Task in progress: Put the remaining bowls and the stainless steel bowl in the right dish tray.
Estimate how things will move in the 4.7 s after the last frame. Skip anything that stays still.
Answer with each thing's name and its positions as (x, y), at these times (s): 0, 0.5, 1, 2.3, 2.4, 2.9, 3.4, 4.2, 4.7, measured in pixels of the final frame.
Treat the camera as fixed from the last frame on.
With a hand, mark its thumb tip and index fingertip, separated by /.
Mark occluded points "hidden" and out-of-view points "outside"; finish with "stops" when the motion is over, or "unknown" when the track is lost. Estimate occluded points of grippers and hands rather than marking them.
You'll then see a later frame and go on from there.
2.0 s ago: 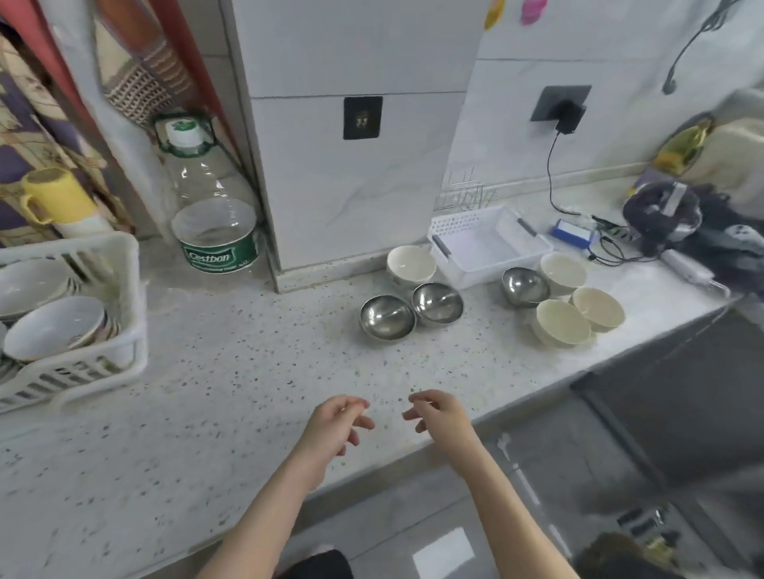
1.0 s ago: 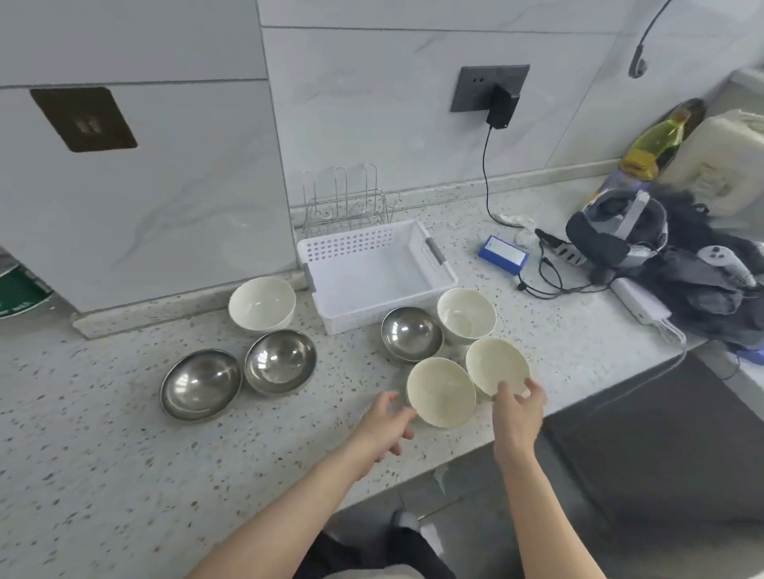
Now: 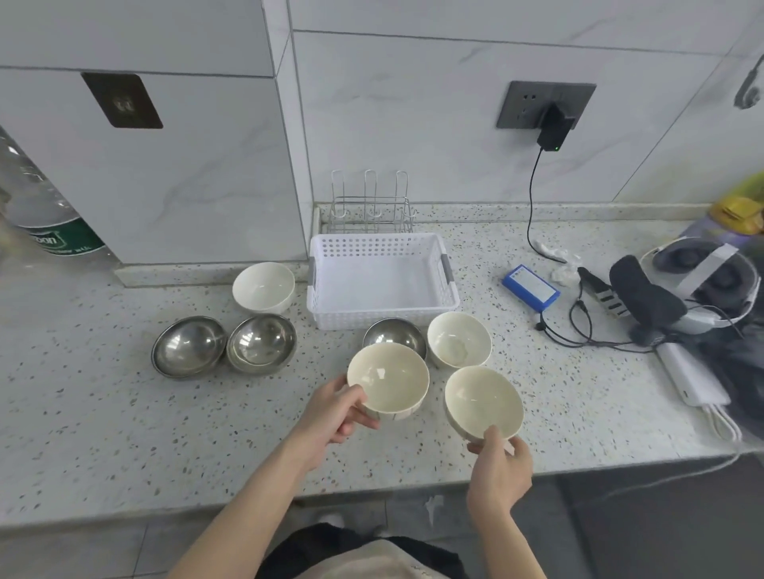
cream ceramic bowl: (388, 380) (340, 318) (309, 266) (298, 260) (298, 260) (305, 261) (333, 254) (346, 261) (347, 263)
cream ceramic bowl: (483, 404) (451, 320) (385, 271) (363, 293) (362, 293) (358, 293) (368, 298) stops
left hand: (364, 402)/(372, 382) (323, 336)/(318, 313) (297, 282)/(289, 266) (284, 273)/(279, 259) (285, 272)/(279, 258) (292, 271)/(287, 259) (319, 265)/(320, 263) (323, 263)/(317, 247) (320, 271)/(316, 245)
right hand: (495, 433)/(503, 430) (456, 340)/(455, 334) (392, 259)/(408, 253) (363, 268)/(367, 276) (362, 272)/(366, 276) (343, 281)/(359, 275) (371, 252)/(361, 262) (363, 269)/(362, 260) (361, 269)/(356, 256)

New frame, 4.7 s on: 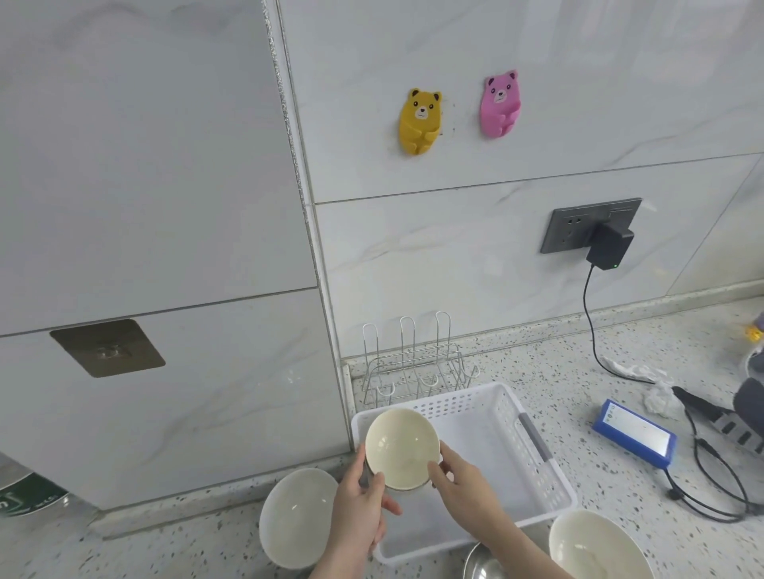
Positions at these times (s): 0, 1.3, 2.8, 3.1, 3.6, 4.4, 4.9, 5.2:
white ceramic bowl: (298, 517) (298, 521) (430, 510) (425, 482) (414, 467) (433, 454) (477, 424) (482, 421)
white ceramic bowl: (599, 549) (599, 549) (631, 493) (542, 433) (467, 433) (466, 432) hidden hidden
left hand: (373, 473)/(360, 433) (274, 543)/(274, 541) (411, 557)/(415, 534) (409, 529)/(412, 512) (401, 513)/(405, 498) (422, 497)/(424, 482) (449, 458)/(453, 451) (457, 438)/(460, 437)
right hand: (428, 461)/(416, 441) (495, 469)/(480, 459) (700, 530)/(694, 539) (591, 472)/(581, 477) (508, 449)/(509, 460) (502, 445)/(501, 450) (507, 412)/(497, 421) (512, 427)/(503, 432)

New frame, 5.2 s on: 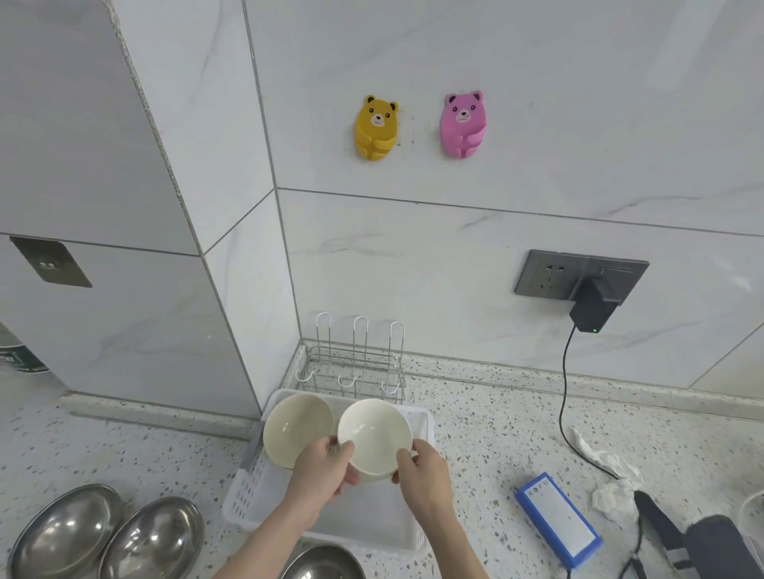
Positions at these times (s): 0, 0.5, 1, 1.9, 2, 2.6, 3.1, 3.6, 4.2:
stainless steel bowl: (66, 534) (66, 534) (66, 534) (66, 534) (66, 534) (72, 535) (84, 490) (205, 480) (235, 498)
stainless steel bowl: (152, 542) (152, 542) (152, 542) (152, 542) (152, 542) (133, 558) (130, 524) (287, 562) (331, 550)
left hand: (346, 444)/(351, 444) (345, 450)/(344, 461) (348, 451)/(348, 457) (171, 546)/(192, 555) (128, 572)/outside outside/(43, 557) (45, 529)/(61, 504) (170, 500)/(185, 484) (207, 509)/(218, 512)
right hand: (404, 455)/(397, 457) (399, 455)/(395, 466) (402, 450)/(403, 464) (320, 524)/(317, 505) (273, 548)/(271, 529) outside/(198, 548) (192, 554)/(224, 506) (373, 554)/(366, 544) (411, 497)/(412, 519)

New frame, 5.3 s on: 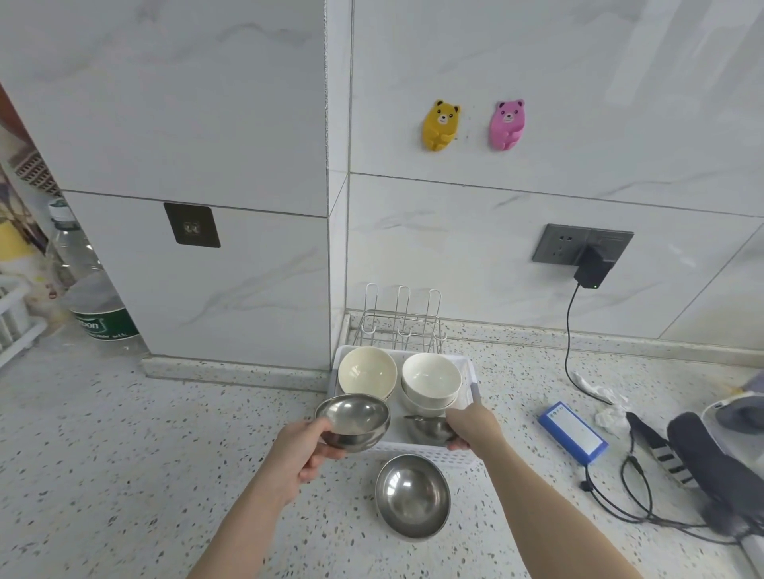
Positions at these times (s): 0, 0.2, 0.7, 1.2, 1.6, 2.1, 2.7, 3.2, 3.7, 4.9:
stainless steel bowl: (352, 421) (359, 426) (367, 416) (368, 411) (370, 418) (362, 419) stops
stainless steel bowl: (412, 497) (412, 497) (412, 497) (412, 497) (412, 497) (412, 497) (412, 497) (409, 492) (388, 449) (367, 383)
left hand: (329, 429)/(336, 436) (336, 422)/(338, 430) (346, 409)/(348, 422) (350, 381)/(346, 403) (368, 398)/(355, 400) (351, 416)/(351, 413) (384, 483)/(375, 479) (383, 502)/(379, 487) (363, 449)/(366, 459) (348, 362)/(354, 385)
right hand: (461, 417)/(465, 419) (454, 399)/(461, 394) (393, 417)/(394, 418) (386, 388)/(395, 402) (375, 400)/(390, 408) (367, 415)/(382, 416) (438, 452)/(432, 438) (455, 500)/(458, 476) (404, 477)/(411, 441) (386, 355)/(397, 393)

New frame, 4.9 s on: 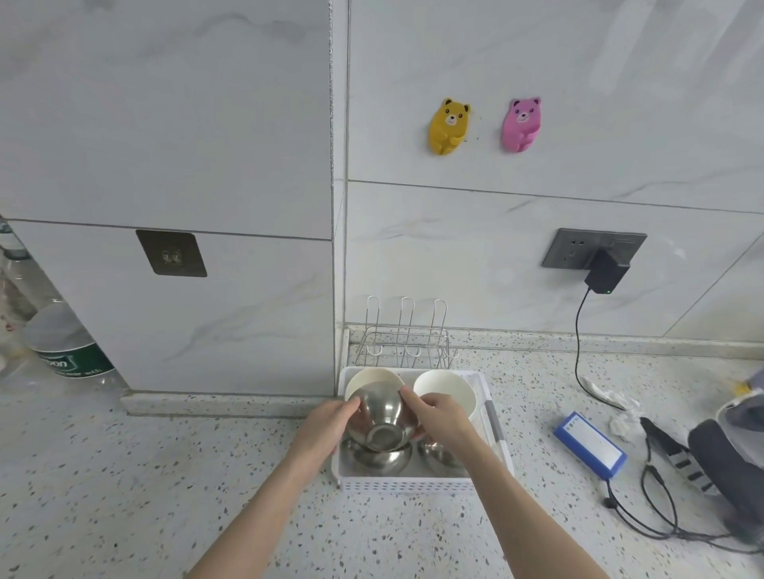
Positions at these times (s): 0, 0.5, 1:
stainless steel bowl: (381, 417) (381, 422) (379, 439)
left hand: (358, 394)/(366, 418) (373, 402)/(358, 396) (368, 423)/(369, 419)
right hand: (401, 385)/(412, 423) (394, 394)/(408, 423) (390, 415)/(401, 428)

